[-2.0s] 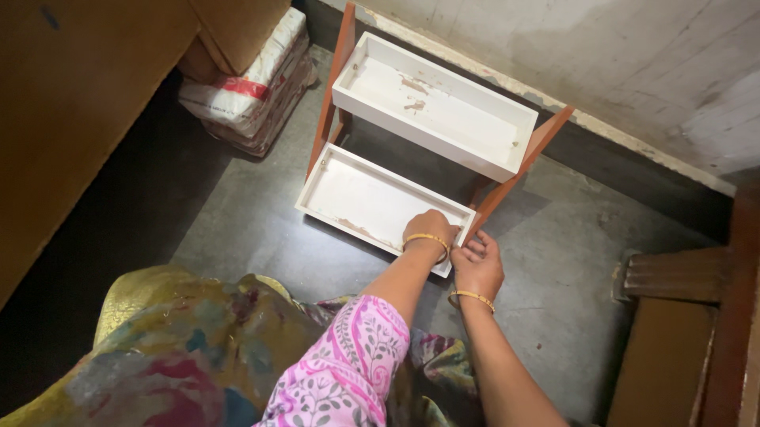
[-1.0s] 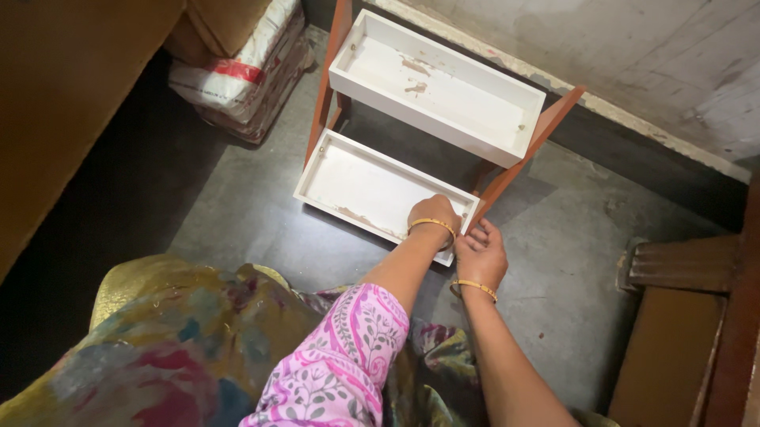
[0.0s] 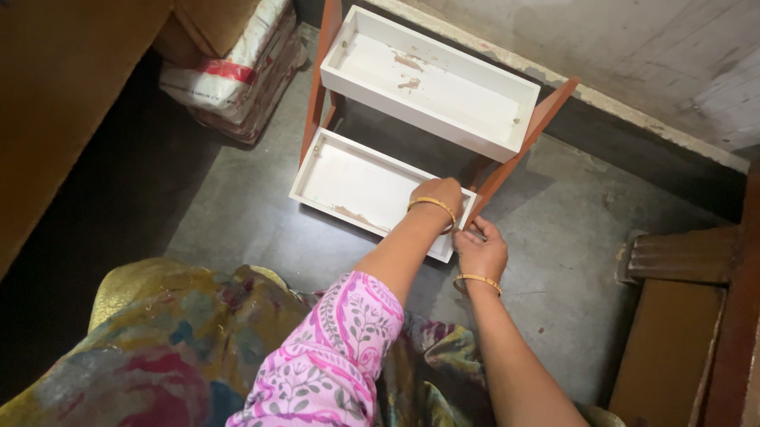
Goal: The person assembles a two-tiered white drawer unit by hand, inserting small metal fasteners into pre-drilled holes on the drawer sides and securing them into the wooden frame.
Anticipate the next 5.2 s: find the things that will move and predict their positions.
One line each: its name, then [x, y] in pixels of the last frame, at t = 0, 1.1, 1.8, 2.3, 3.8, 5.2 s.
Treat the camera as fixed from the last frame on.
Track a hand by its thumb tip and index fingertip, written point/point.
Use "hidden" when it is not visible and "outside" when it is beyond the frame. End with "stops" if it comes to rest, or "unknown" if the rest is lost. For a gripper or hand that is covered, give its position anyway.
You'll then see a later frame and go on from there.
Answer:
two-tier white tray unit with wooden frame: [412, 130] [431, 131] [433, 139] [443, 139] [431, 207] [443, 212]
small metal fastener: hidden [378, 181] [327, 158] [352, 151] hidden [359, 142]
left hand: [455, 203]/[450, 200] [321, 161]/[304, 129] [314, 169]/[312, 139] [337, 172]/[322, 144] [340, 165]/[329, 155] [344, 168]/[343, 141]
right hand: [457, 231]/[471, 216] [365, 175]/[366, 169] [329, 149]/[328, 153] [368, 148]/[364, 156] [347, 165]/[353, 168] [361, 150]/[358, 146]

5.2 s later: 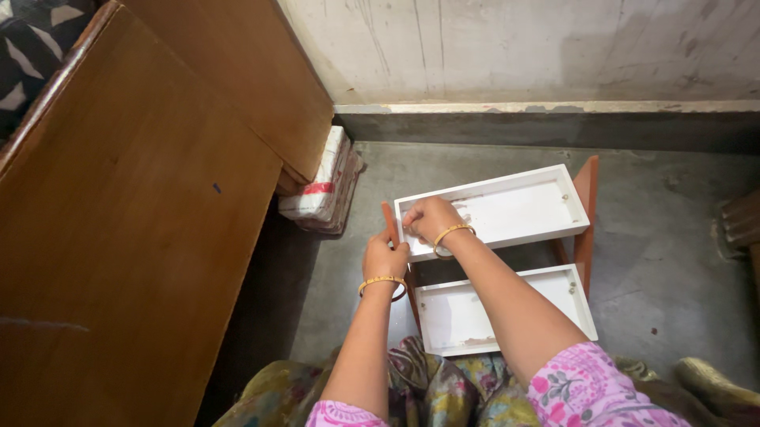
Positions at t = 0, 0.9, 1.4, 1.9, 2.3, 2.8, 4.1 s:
right hand: [412, 227]/[408, 225] [412, 216]/[415, 211] [405, 215]/[411, 226] stops

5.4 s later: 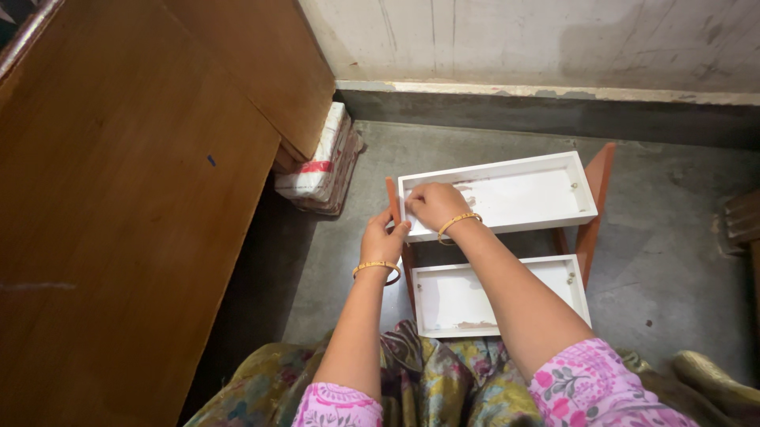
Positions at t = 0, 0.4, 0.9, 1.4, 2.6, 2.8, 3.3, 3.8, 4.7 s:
two-tier white tray unit with wooden frame: [498, 235] [498, 236] [476, 232] [473, 236] [471, 243] stops
small metal fastener: [407, 204] [409, 203] [477, 199] [553, 194] [558, 200] [559, 200] [560, 202] [560, 203] hidden
left hand: [408, 223]/[397, 206] [409, 223]/[399, 206] [391, 199]/[369, 181] [546, 201]/[549, 193] [554, 195]/[546, 198] [551, 192]/[544, 192] [557, 199]/[546, 196] [557, 207]/[548, 197] [551, 194]/[543, 191]
right hand: [410, 204]/[415, 207] [410, 207]/[415, 205] [561, 157]/[562, 151] [573, 208]/[574, 201] [566, 222]/[575, 204] stops

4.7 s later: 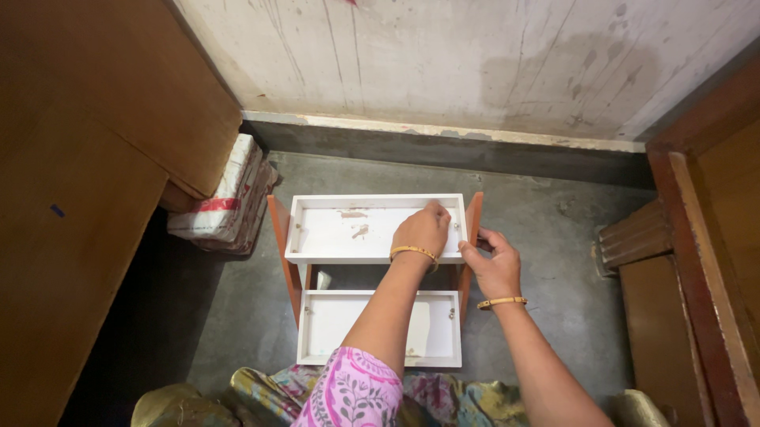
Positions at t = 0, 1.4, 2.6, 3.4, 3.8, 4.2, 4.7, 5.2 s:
left hand: [447, 218]/[442, 215] [454, 222]/[448, 227] [454, 224]/[448, 221] [449, 216]/[441, 223] [452, 224]/[448, 230] [451, 228]/[451, 232] [451, 230]/[454, 228] [452, 228]/[453, 223]

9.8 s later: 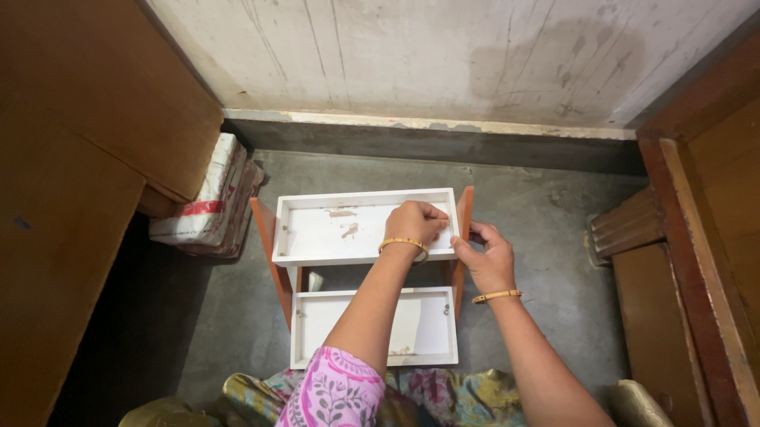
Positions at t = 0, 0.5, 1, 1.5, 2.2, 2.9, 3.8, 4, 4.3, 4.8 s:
left hand: [445, 224]/[444, 222] [444, 222]/[445, 217] [443, 223]/[442, 217] [443, 222]/[442, 214] [446, 218]/[437, 222] [446, 224]/[446, 219] [442, 224]/[446, 217] [437, 221]/[444, 220] [428, 216]/[438, 208] [426, 217]/[442, 212]

